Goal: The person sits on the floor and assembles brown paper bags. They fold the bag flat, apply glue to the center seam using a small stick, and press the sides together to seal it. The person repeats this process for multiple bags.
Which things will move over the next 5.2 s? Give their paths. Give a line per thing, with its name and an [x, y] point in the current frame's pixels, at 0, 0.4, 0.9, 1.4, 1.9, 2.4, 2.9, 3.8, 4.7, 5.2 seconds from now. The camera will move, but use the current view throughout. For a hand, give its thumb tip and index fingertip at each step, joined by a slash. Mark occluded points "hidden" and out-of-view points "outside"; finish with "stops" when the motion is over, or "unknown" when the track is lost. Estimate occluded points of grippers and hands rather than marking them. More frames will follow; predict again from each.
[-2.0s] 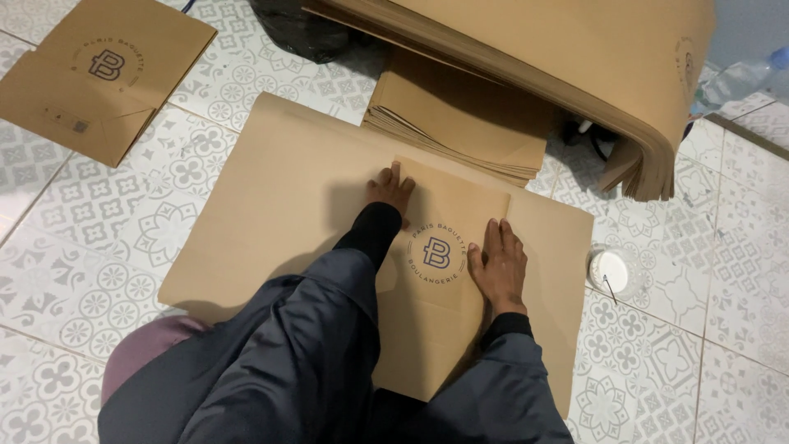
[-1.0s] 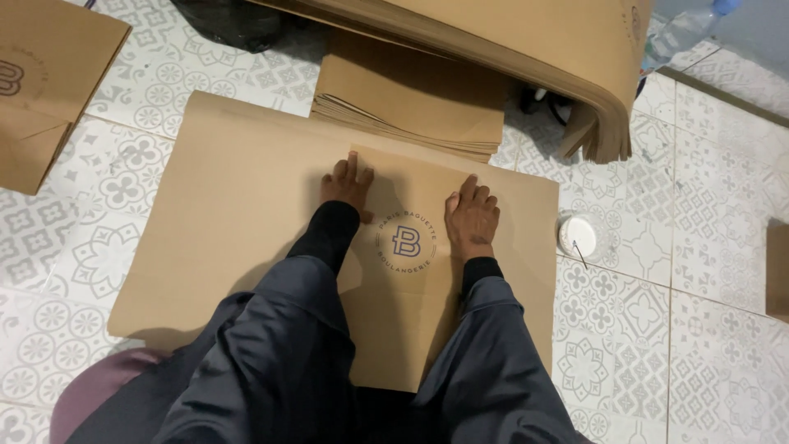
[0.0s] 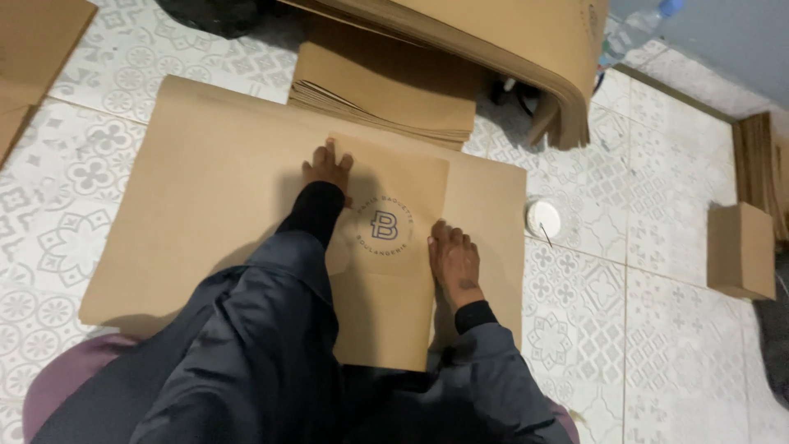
brown paper bag sheet with logo: [345, 228] [341, 229] [339, 230] [343, 230] [343, 230] [334, 227] [321, 227] [325, 222] [321, 224] [318, 232]
left hand: [350, 204]/[347, 156] [349, 207]/[349, 157] [352, 206]/[350, 157] [356, 208]/[349, 155] [357, 209]/[350, 155] [340, 243]/[333, 197] [330, 299]/[318, 253] [335, 286]/[319, 242] [337, 291]/[330, 251] [441, 379]/[435, 367]
right hand: [430, 240]/[440, 227] [433, 266]/[440, 249] [438, 266]/[444, 247] [433, 286]/[441, 261] [425, 329]/[437, 300] [423, 332]/[439, 302] [422, 332]/[437, 303] [419, 326]/[435, 334] [425, 361]/[425, 352] [423, 335]/[433, 325]

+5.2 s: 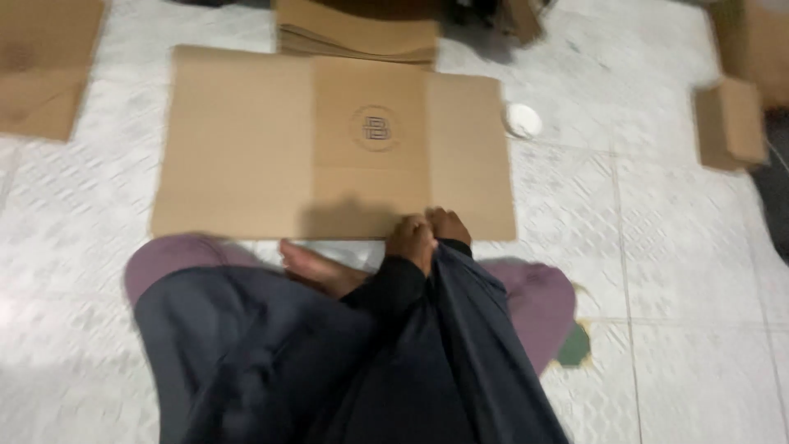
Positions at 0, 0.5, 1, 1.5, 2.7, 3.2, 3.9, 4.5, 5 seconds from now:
brown paper bag sheet with logo: [320, 146] [327, 137] [323, 136] [320, 138] [341, 139] [388, 133] [414, 142] [418, 142] [421, 143]
left hand: [442, 244]/[436, 237] [254, 173]/[246, 171] [192, 182]/[184, 191] [171, 174]/[162, 174] [257, 121]/[256, 119] [347, 170]/[322, 137] [386, 153]/[364, 122] [380, 118]/[358, 91] [375, 105]/[353, 81]
right hand: [426, 222]/[434, 216] [331, 236]/[321, 220] [265, 234]/[261, 203] [273, 221]/[268, 208] [422, 171]/[444, 157] [378, 135]/[375, 133] [396, 148]/[400, 155] stops

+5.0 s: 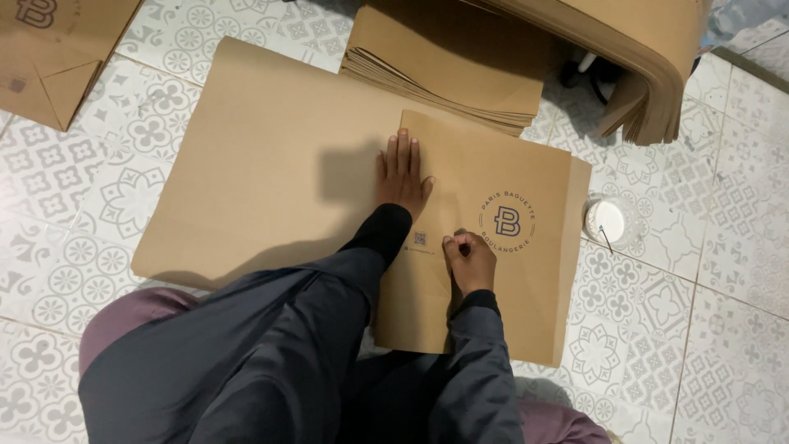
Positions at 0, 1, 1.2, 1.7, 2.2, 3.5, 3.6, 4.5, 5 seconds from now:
left hand: [434, 177]/[415, 141] [437, 161]/[420, 120] [436, 161]/[420, 120] [431, 162]/[415, 123] [428, 161]/[423, 127] [419, 159]/[427, 133] [420, 159]/[428, 132] [432, 169]/[431, 134] [434, 178]/[430, 134]
right hand: [449, 238]/[451, 244] [444, 236]/[452, 243] [443, 237]/[450, 243] [443, 237]/[448, 244] [444, 237]/[449, 235] [438, 246]/[451, 218] [438, 247]/[450, 219] stops

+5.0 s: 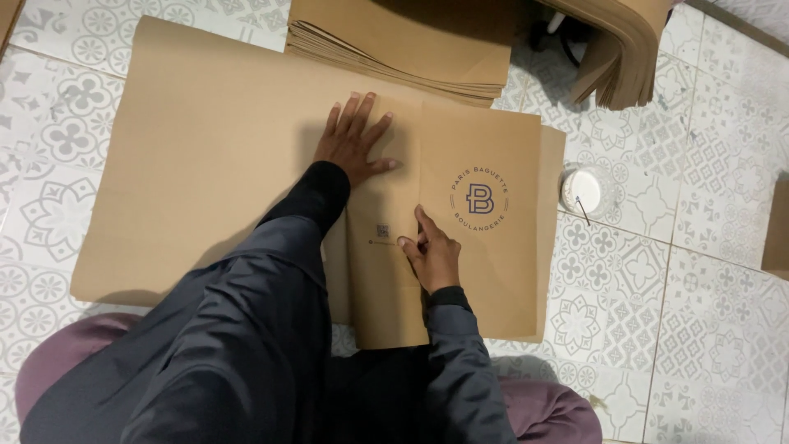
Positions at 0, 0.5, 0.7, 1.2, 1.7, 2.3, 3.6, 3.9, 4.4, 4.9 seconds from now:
left hand: [398, 165]/[390, 115] [399, 164]/[391, 114] [399, 165]/[392, 114] [399, 170]/[395, 118] [398, 169]/[393, 115] [383, 158]/[366, 114] [365, 198]/[354, 157] [364, 223]/[353, 181] [364, 231]/[360, 189] [374, 241]/[362, 189]
right hand: [402, 240]/[419, 209] [401, 244]/[420, 212] [412, 230]/[426, 203] [407, 229]/[437, 198] [410, 229]/[414, 196] [409, 229]/[414, 194] [410, 233]/[420, 191] [409, 234]/[418, 192] [415, 238]/[422, 195] [413, 277]/[425, 242]

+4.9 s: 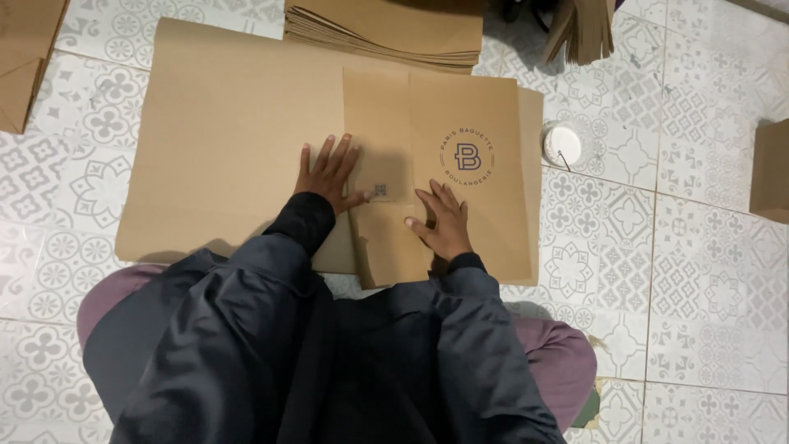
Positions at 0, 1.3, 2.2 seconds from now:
right hand: [407, 221]/[417, 192] [402, 239]/[412, 199] [400, 263]/[410, 197]

